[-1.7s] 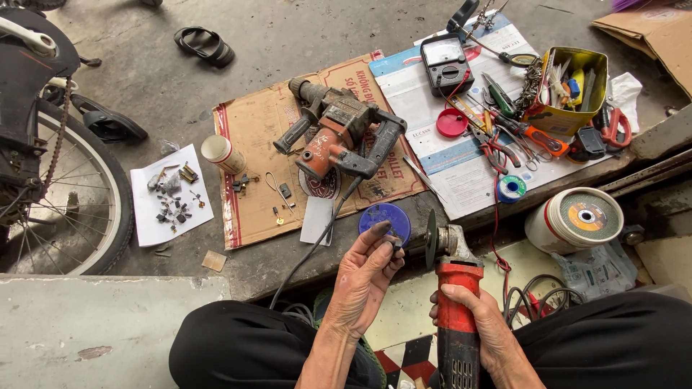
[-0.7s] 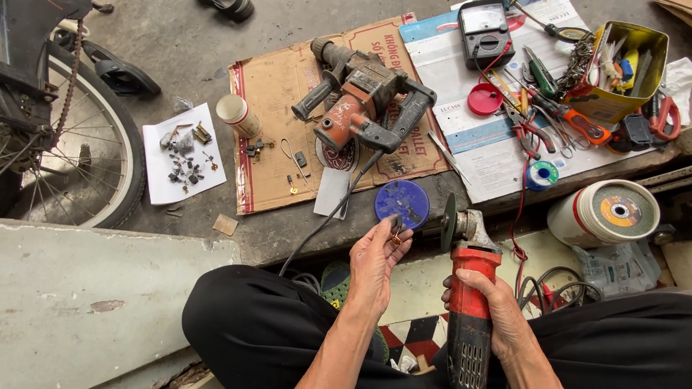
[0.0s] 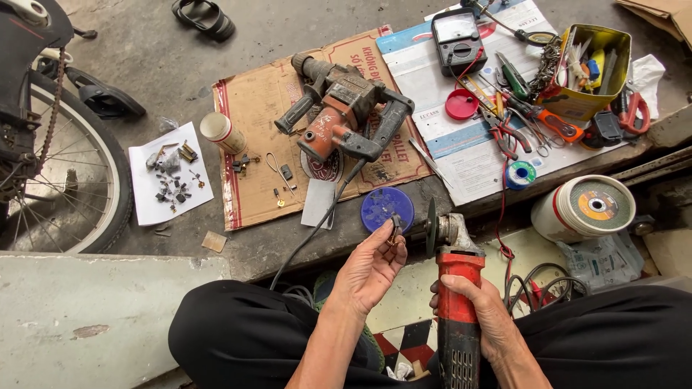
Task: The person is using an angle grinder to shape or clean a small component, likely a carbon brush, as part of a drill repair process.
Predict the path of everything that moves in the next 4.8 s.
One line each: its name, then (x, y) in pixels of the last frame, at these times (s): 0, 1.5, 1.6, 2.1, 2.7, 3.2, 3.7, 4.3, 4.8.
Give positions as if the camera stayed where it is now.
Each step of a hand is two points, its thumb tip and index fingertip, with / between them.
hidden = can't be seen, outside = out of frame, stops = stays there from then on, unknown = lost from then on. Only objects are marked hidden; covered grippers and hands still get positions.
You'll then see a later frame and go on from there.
small carbon brush with spring: (396, 225) (427, 219) (430, 218) (438, 216) hidden hidden (412, 228) (410, 225) (416, 224)
left hand: (385, 226)/(392, 227) (424, 210)/(425, 210) (429, 208)/(430, 209) (441, 205)/(440, 205) (440, 205)/(440, 206) (440, 204)/(439, 205) (402, 225)/(405, 223) (399, 220)/(401, 217) (410, 219)/(411, 216)

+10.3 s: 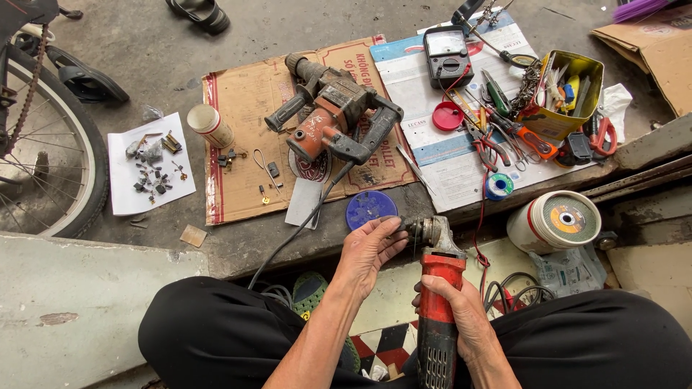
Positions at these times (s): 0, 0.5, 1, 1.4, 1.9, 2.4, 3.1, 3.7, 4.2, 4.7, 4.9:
left hand: (393, 223)/(394, 219) (388, 225)/(394, 213) (392, 223)/(395, 214) (392, 223)/(396, 220) (402, 227)/(404, 219) (401, 223)/(402, 216) (405, 223)/(405, 215) (404, 224)/(404, 216) (382, 231)/(386, 226) stops

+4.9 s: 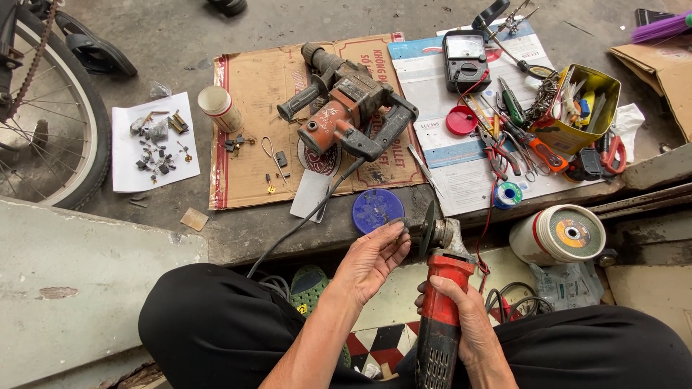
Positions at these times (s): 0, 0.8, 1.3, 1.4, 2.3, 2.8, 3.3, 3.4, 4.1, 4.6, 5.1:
small carbon brush with spring: (405, 228) (413, 228) (419, 229) (419, 229) (412, 231) (408, 232) (401, 233) (402, 232) (411, 228) (413, 228) (406, 227)
left hand: (395, 228)/(399, 224) (403, 223)/(406, 222) (415, 226)/(416, 223) (417, 226)/(417, 224) (416, 222)/(417, 220) (399, 228)/(403, 230) (393, 227)/(398, 230) (393, 226)/(398, 230) (408, 221)/(406, 222) (412, 221)/(412, 222) (399, 224)/(399, 222)
right hand: (438, 279)/(433, 272) (432, 284)/(428, 279) (433, 284)/(428, 280) (433, 283)/(428, 279) (431, 280)/(428, 273) (435, 277)/(431, 273) (435, 281)/(429, 279) (436, 280)/(430, 278) (428, 282)/(424, 283) stops

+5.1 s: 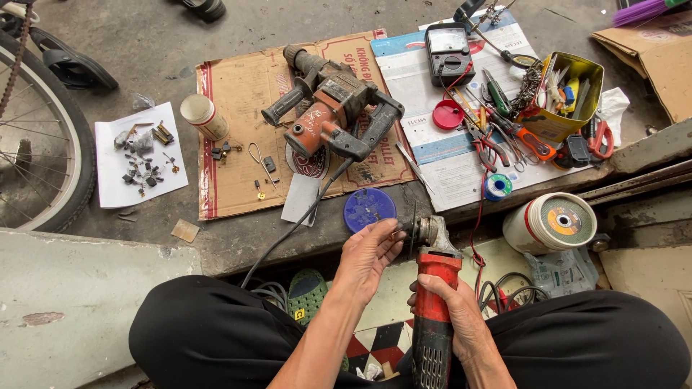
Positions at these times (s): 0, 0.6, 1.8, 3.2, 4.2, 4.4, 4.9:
small carbon brush with spring: (399, 226) (383, 224) (389, 234) stops
left hand: (391, 224)/(391, 222) (374, 230)/(375, 225) (376, 235)/(382, 228) (383, 236)/(391, 220) (378, 238)/(381, 228) (382, 238)/(383, 229) (383, 234)/(384, 226)

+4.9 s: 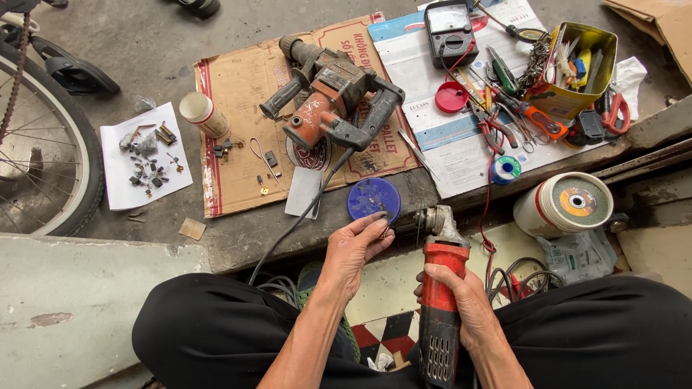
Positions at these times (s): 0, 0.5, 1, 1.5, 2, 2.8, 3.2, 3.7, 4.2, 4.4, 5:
small carbon brush with spring: (386, 226) (409, 211) (407, 209) (408, 207) (408, 211) (398, 214) (402, 212) (403, 213) (392, 221) (391, 223) (402, 236)
left hand: (381, 224)/(383, 216) (407, 214)/(408, 204) (407, 213)/(409, 205) (407, 212)/(409, 203) (405, 215)/(409, 209) (390, 215)/(393, 209) (400, 213)/(402, 205) (396, 214)/(400, 208) (381, 217)/(388, 213) (380, 217)/(386, 216) (402, 246)/(402, 231)
right hand: (431, 268)/(426, 267) (428, 269)/(420, 275) (427, 270)/(423, 268) (426, 270)/(424, 265) (425, 267)/(424, 261) (423, 268)/(420, 266) (422, 269)/(419, 268) (425, 268)/(421, 268) (427, 268)/(422, 267) (430, 267)/(425, 265) (451, 259)/(439, 250)

